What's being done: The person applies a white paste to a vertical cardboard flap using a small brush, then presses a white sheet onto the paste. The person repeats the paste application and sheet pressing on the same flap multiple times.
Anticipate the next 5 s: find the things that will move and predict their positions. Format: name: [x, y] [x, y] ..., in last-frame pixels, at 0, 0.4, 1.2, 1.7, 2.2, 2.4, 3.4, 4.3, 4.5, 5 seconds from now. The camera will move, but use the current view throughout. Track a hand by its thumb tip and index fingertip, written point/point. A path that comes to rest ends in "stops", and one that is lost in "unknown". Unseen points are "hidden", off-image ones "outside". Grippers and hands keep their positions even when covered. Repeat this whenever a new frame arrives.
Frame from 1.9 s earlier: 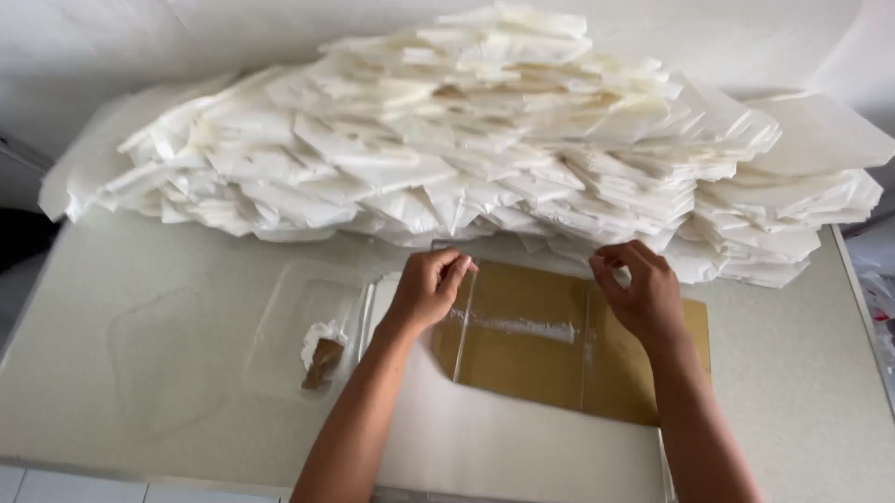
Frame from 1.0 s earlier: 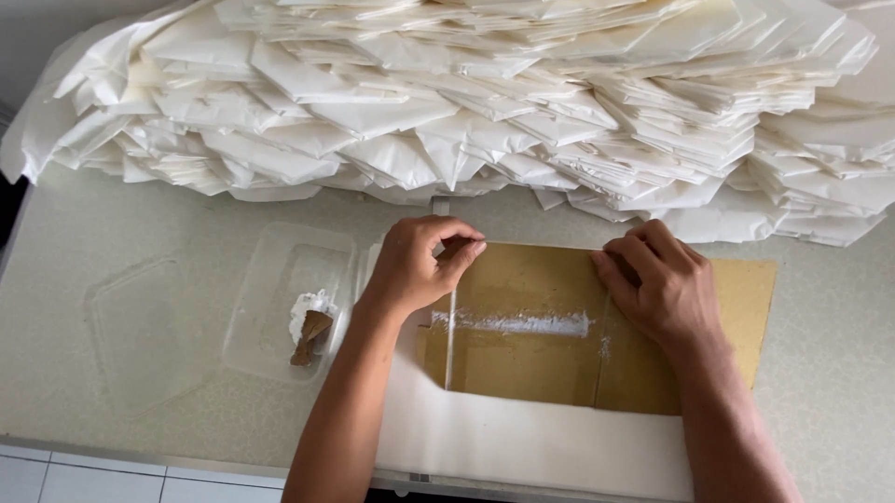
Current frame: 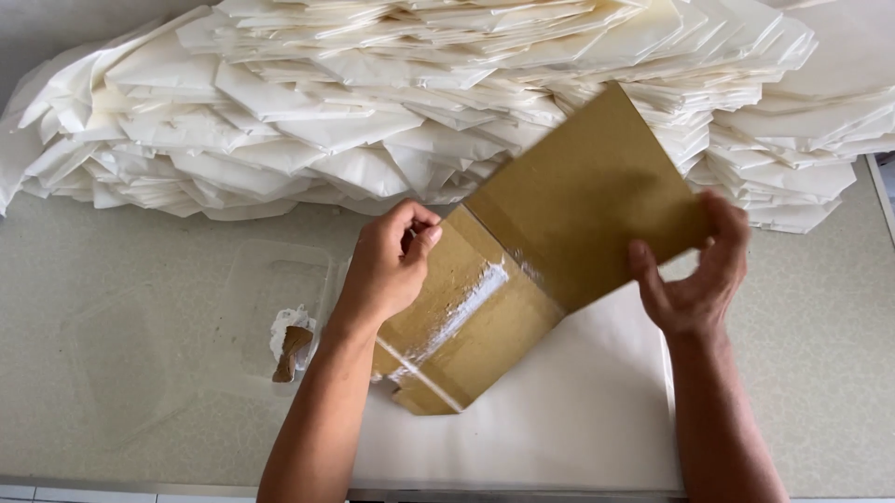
brown folded cardboard template: [524, 258] [517, 262] [544, 263] [544, 264] [548, 265] [548, 265] [538, 266] [509, 278] [506, 274] [502, 262]
white paper sheet: [552, 398] [552, 398] [552, 398] [415, 379] [430, 332] [447, 345] [419, 385] [614, 372] stops
left hand: [436, 235]/[439, 233] [440, 270]/[439, 266] [456, 285]/[393, 246] [453, 287]/[430, 269] [419, 300]/[445, 305] [440, 324]/[448, 309] [433, 285]/[434, 249] [466, 259]/[453, 240] [477, 250]/[456, 257] [465, 240]/[440, 257]
right hand: [640, 249]/[706, 196] [591, 251]/[598, 228] [639, 230]/[624, 243] [638, 228]/[622, 241] [642, 227]/[628, 243] [641, 227]/[627, 242] [610, 233]/[621, 228] [563, 254]/[583, 250] [584, 247]/[597, 231] [555, 281]/[574, 237]

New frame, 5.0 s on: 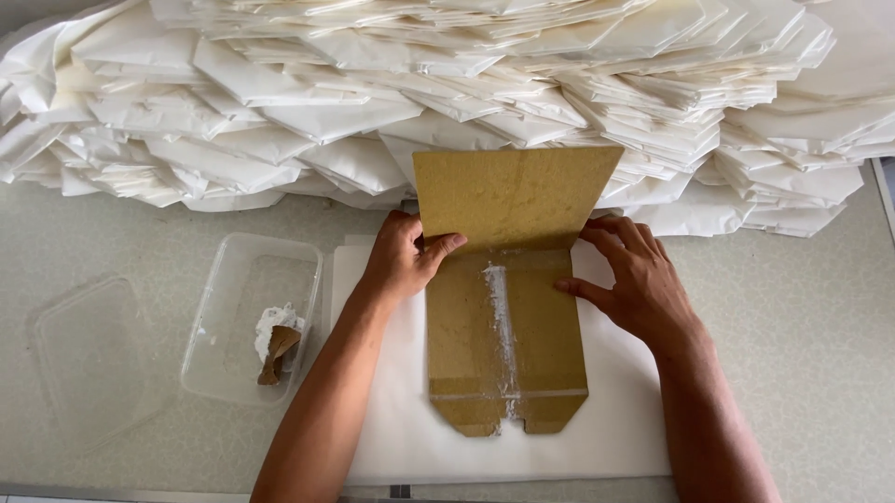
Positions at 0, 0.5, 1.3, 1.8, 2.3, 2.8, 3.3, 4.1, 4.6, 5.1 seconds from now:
brown folded cardboard template: [502, 261] [505, 260] [502, 270] [505, 269] [502, 262] [501, 257] [495, 255] [488, 253] stops
white paper sheet: [617, 370] [617, 370] [619, 370] [630, 359] [627, 356] [630, 356] [562, 354] [533, 368] stops
left hand: [464, 238]/[437, 255] [454, 240]/[426, 259] [465, 248]/[452, 254] [464, 249]/[454, 231] [458, 241]/[448, 233] [457, 237]/[448, 222] [467, 230]/[452, 226] [466, 229]/[451, 227] [455, 228]/[440, 228] [469, 231]/[452, 230]
right hand: [558, 283]/[578, 237] [561, 275]/[586, 232] [594, 277]/[591, 245] [617, 265]/[624, 229] [614, 268]/[628, 245] [617, 263]/[631, 234] [549, 274]/[561, 247] [514, 309]/[504, 282] [514, 319]/[499, 287] [515, 322]/[501, 289]

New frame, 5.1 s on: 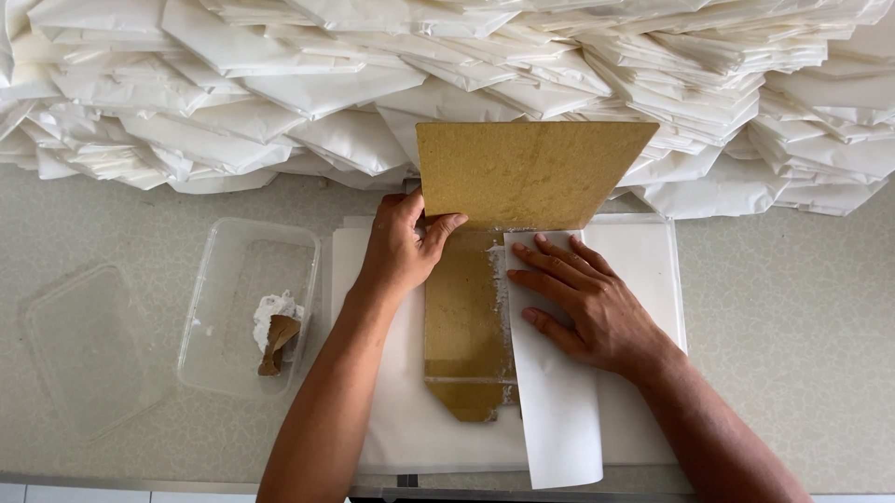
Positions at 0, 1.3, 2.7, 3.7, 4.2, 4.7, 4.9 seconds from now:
brown folded cardboard template: [495, 238] [509, 226] [509, 226] [509, 238] [524, 244] stops
white paper sheet: [554, 370] [557, 366] [559, 373] [561, 361] [617, 357] [607, 357] [647, 363]
left hand: [477, 215]/[458, 214] [522, 275]/[497, 270] [541, 324]/[543, 309] [444, 211]/[436, 180] [458, 220]/[451, 183] stops
right hand: [526, 313]/[511, 277] [545, 317]/[543, 269] [559, 288]/[560, 259] [563, 296]/[571, 256] [575, 281]/[583, 243] [600, 262]/[582, 245] [634, 253]/[622, 240]

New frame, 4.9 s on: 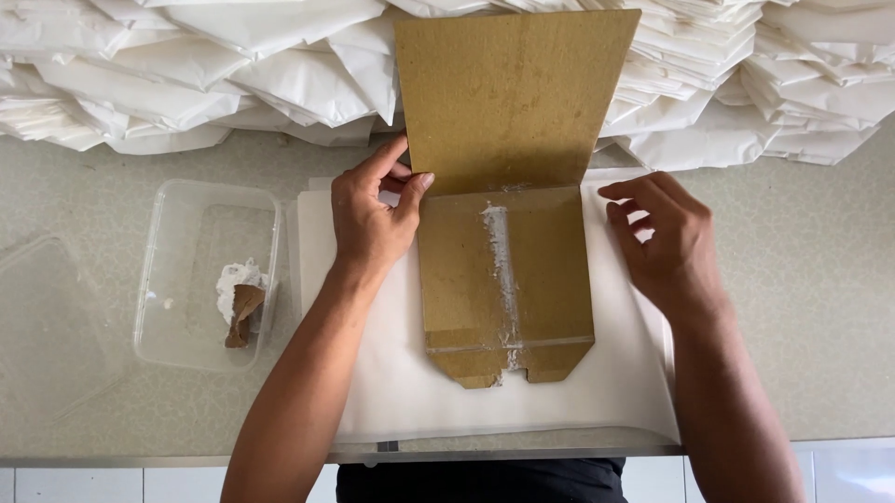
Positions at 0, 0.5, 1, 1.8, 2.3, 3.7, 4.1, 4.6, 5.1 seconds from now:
brown folded cardboard template: [501, 200] [501, 199] [498, 200] [496, 199] [496, 196] [494, 194] [493, 196] [495, 193] [495, 183]
white paper sheet: [626, 321] [630, 307] [628, 307] [553, 319] [551, 321] [550, 324] [551, 329] stops
left hand: [428, 178]/[419, 139] [428, 176]/[414, 141] [423, 173]/[410, 135] [423, 172]/[411, 133] [426, 174]/[415, 141] [430, 175]/[412, 153] [428, 175]/[412, 159] [430, 175]/[409, 158] [523, 266]/[518, 249]
right hand: [615, 208]/[603, 194] [629, 228]/[660, 244] [618, 228]/[627, 243] [554, 243]/[551, 230] [548, 242]/[537, 226] [530, 282]/[521, 238] [528, 285]/[513, 239] [527, 294]/[516, 241] [527, 299]/[522, 244]

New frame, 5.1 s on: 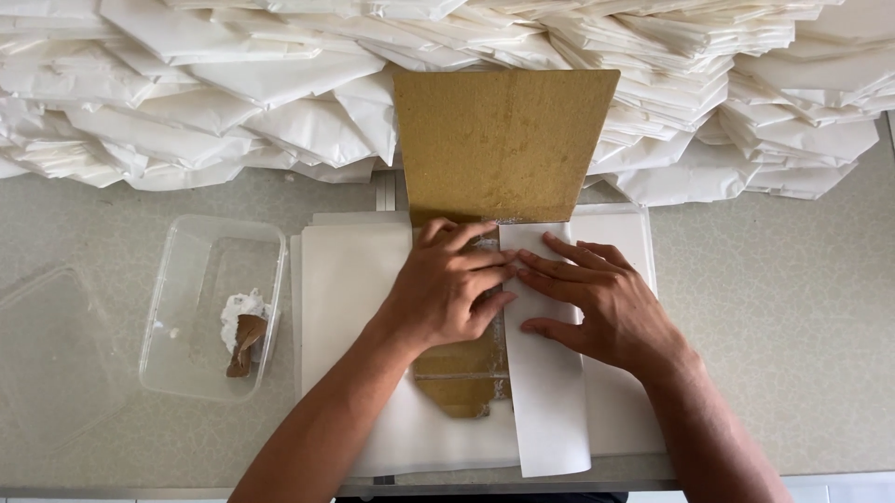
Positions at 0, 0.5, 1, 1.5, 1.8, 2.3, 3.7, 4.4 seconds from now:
right hand: [521, 328]/[515, 275] [569, 250]/[581, 253] [565, 229]/[576, 236] [558, 227]/[574, 217] [564, 220]/[572, 210] [560, 219]/[576, 219] [571, 229]/[580, 235] [576, 300]/[575, 317]

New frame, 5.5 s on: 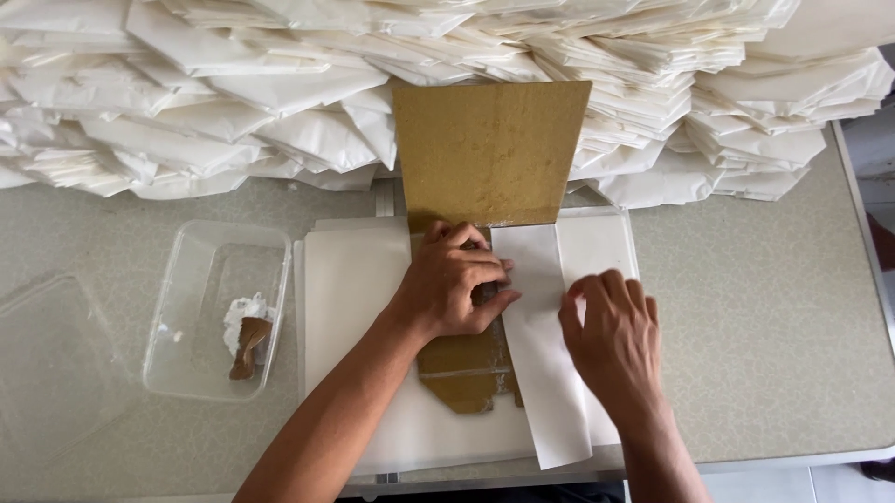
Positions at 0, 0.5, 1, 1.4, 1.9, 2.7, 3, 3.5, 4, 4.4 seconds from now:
white paper sheet: [537, 347] [537, 315] [524, 308] [521, 308] [526, 314] [535, 285] [538, 373] [543, 342] stops
small brown paste spreader: [250, 344] [250, 344] [239, 359] [199, 362] [229, 351] [315, 283] [393, 241] [554, 199] [550, 211] [514, 222]
clear plastic paste container: [218, 310] [218, 310] [218, 310] [192, 304] [237, 294] stops
left hand: [514, 292]/[501, 287] [509, 294]/[497, 285] [502, 289]/[491, 291] [499, 286]/[486, 291] [503, 287]/[485, 291] [509, 284]/[491, 278] [506, 275]/[507, 245] [511, 280]/[493, 288] [516, 278]/[496, 287] [512, 281]/[489, 291]
right hand: [571, 298]/[575, 302] [335, 308]/[341, 295] [257, 336]/[247, 338] [205, 339]/[200, 342] [220, 344]/[230, 363] [347, 291]/[343, 271] [425, 251]/[419, 234] [560, 209]/[570, 199] [559, 212]/[568, 201] [535, 238]/[513, 236]

